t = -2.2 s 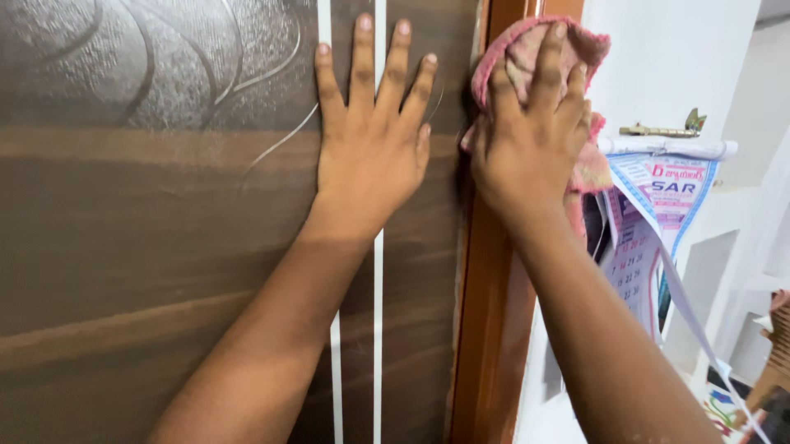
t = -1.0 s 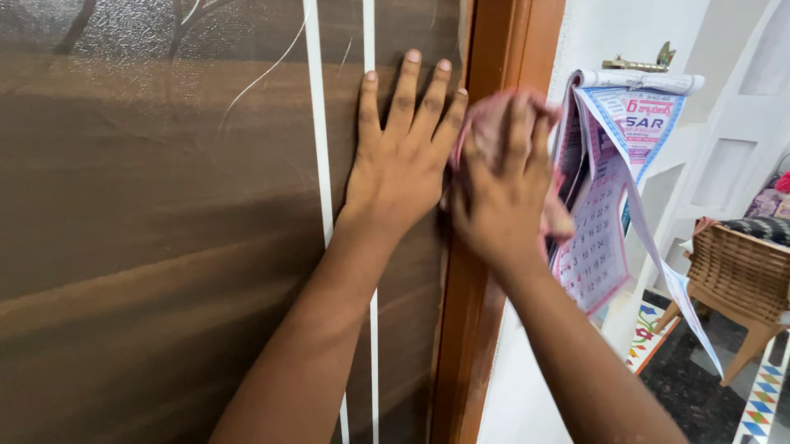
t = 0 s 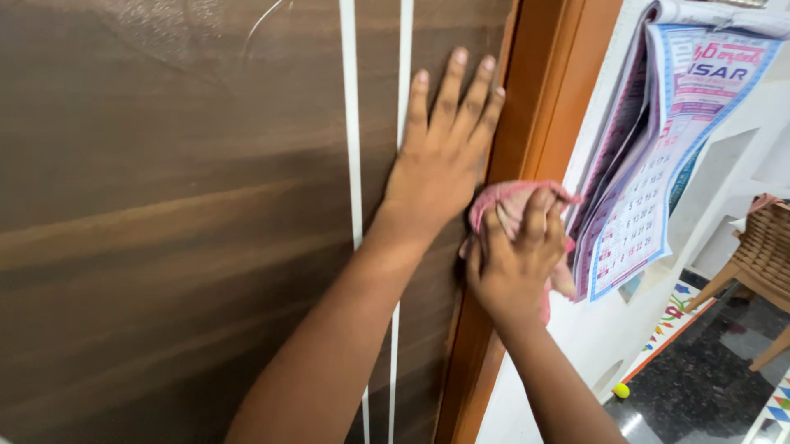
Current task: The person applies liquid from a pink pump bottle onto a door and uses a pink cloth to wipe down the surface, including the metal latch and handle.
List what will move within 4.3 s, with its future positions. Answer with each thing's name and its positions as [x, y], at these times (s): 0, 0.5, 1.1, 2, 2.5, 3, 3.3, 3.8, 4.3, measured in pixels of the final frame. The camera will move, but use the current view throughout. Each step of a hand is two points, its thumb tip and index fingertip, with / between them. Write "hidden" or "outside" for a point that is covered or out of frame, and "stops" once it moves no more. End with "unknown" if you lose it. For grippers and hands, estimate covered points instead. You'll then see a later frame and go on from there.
pink cloth: [525, 222] [498, 333] [448, 236] [433, 290] [345, 377] [377, 278] [270, 333] outside outside
left hand: [481, 141]/[496, 84] [440, 291]/[463, 246] [328, 339]/[338, 295] [330, 355]/[334, 315] outside outside outside outside outside
right hand: [476, 239]/[490, 211] [477, 346]/[482, 322] [414, 255]/[438, 213] [401, 309]/[418, 272] [297, 425]/[287, 400] [332, 305]/[352, 261] [219, 373]/[241, 319] outside outside/[5, 441]

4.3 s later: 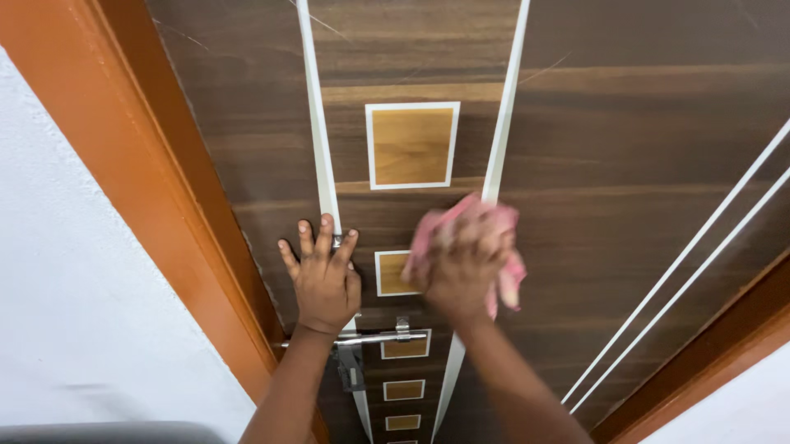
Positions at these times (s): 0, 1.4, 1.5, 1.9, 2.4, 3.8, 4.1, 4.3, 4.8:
pink cloth: [467, 247] [453, 262] [477, 203] [324, 141] [394, 171] [287, 266] [306, 302] [313, 328] [354, 293]
left hand: [347, 266]/[354, 234] [351, 268]/[346, 234] [352, 268]/[347, 236] [351, 273]/[344, 242] [348, 270]/[342, 245] [219, 233]/[210, 203] [218, 234]/[212, 202] [218, 231]/[209, 199] [219, 236]/[213, 206]
right hand: [426, 251]/[444, 216] [432, 311]/[414, 266] [435, 230]/[426, 195] [283, 194]/[264, 135] [356, 224]/[331, 210] [261, 292]/[283, 240] [290, 331]/[276, 289] [308, 369]/[285, 329] [360, 290]/[352, 258]

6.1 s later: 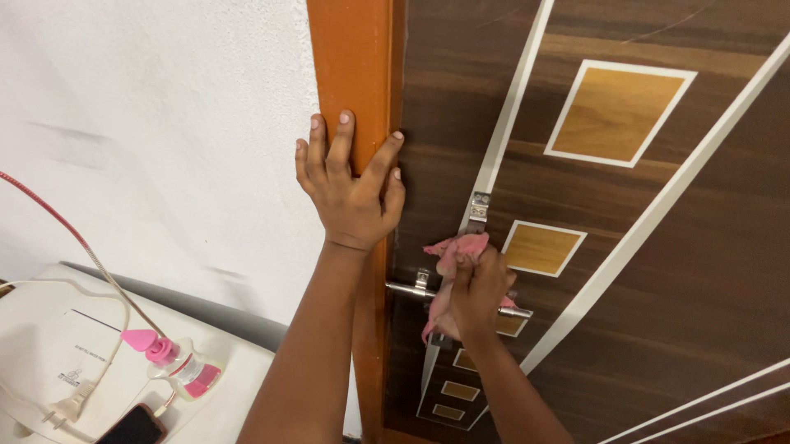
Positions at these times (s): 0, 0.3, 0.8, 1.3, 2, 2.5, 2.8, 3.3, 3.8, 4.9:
pink cloth: [454, 265] [460, 285] [480, 295] [521, 257] [483, 147] [572, 209] [521, 280] [475, 301] [528, 312] [630, 226]
right hand: [465, 254]/[468, 252] [467, 276]/[474, 257] [481, 277]/[486, 263] [480, 261]/[483, 237] [449, 171]/[420, 142] [534, 218]/[522, 200] [499, 280]/[486, 266] [407, 281]/[394, 263] [497, 311]/[476, 296] [614, 233]/[617, 218]

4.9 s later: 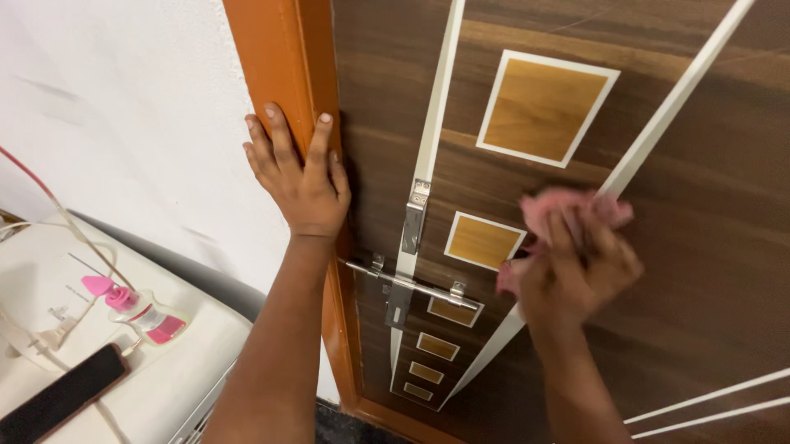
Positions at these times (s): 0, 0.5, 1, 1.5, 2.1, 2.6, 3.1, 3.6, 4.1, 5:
pink cloth: [562, 228] [474, 287] [528, 240] [482, 272] [427, 153] [548, 209] [666, 272] [490, 284] [719, 353] [742, 349]
left hand: [330, 151]/[326, 116] [334, 156]/[323, 119] [334, 157]/[325, 121] [334, 158]/[324, 121] [335, 158]/[328, 125] [335, 157]/[330, 124] [335, 159]/[333, 128] [336, 158]/[332, 129] [326, 168]/[316, 132] [636, 224]/[664, 176]
right hand: [546, 234]/[550, 219] [450, 308]/[420, 279] [487, 240]/[483, 206] [435, 299]/[434, 255] [382, 192]/[369, 174] [492, 205]/[510, 159] [656, 262]/[742, 254] [444, 278]/[446, 244] [682, 346]/[731, 321] [718, 342]/[773, 309]

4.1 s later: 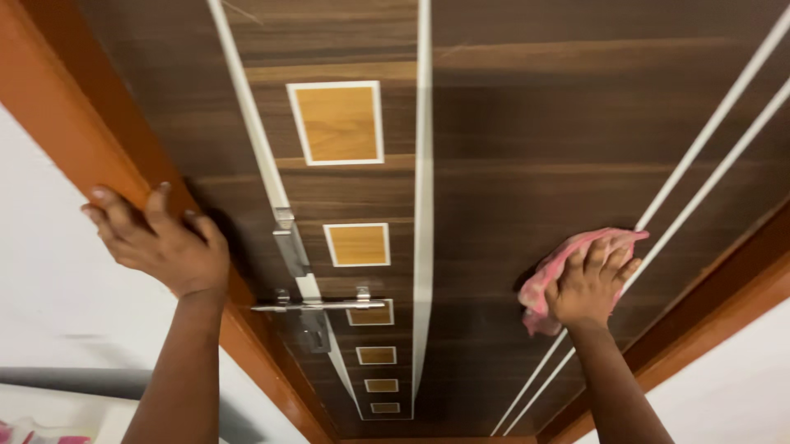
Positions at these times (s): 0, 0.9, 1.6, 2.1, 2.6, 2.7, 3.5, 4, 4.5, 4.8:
pink cloth: [574, 271] [588, 262] [509, 237] [725, 225] [630, 313] [619, 317] [611, 300] [680, 201] [441, 209] [440, 271]
left hand: [186, 226]/[162, 196] [462, 192]/[463, 150] [458, 193]/[452, 155] [447, 195]/[446, 153] [495, 200]/[473, 163] [493, 202]/[474, 165] [495, 209]/[481, 171] [513, 222]/[502, 181] [398, 234]/[384, 214] [409, 251]/[400, 226]
right hand: [550, 276]/[574, 243] [572, 263]/[597, 224] [487, 232]/[491, 196] [697, 203]/[765, 168] [608, 293]/[651, 273] [596, 303]/[642, 285] [583, 282]/[595, 254] [669, 176]/[725, 157] [402, 208]/[401, 173] [396, 282]/[384, 255]

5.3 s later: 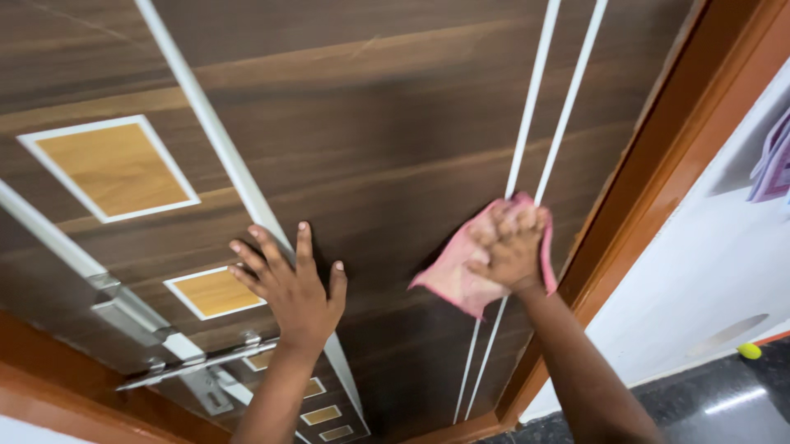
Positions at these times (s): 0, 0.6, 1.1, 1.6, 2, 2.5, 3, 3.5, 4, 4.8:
pink cloth: [488, 259] [570, 196] [532, 295] [440, 293] [316, 322] [159, 436] outside outside outside outside
pink pump bottle: hidden hidden hidden outside outside outside outside outside [362, 423] [354, 404]
left hand: [336, 262]/[301, 224] [354, 273]/[330, 246] [354, 272]/[329, 246] [345, 352]/[344, 313] outside outside outside outside outside [184, 404]/[136, 422]
right hand: [465, 262]/[470, 224] [544, 198]/[576, 156] [513, 282]/[534, 257] [426, 270]/[450, 253] [285, 318]/[284, 286] [161, 405]/[172, 387] outside outside outside/[335, 435] [324, 421]/[346, 381]

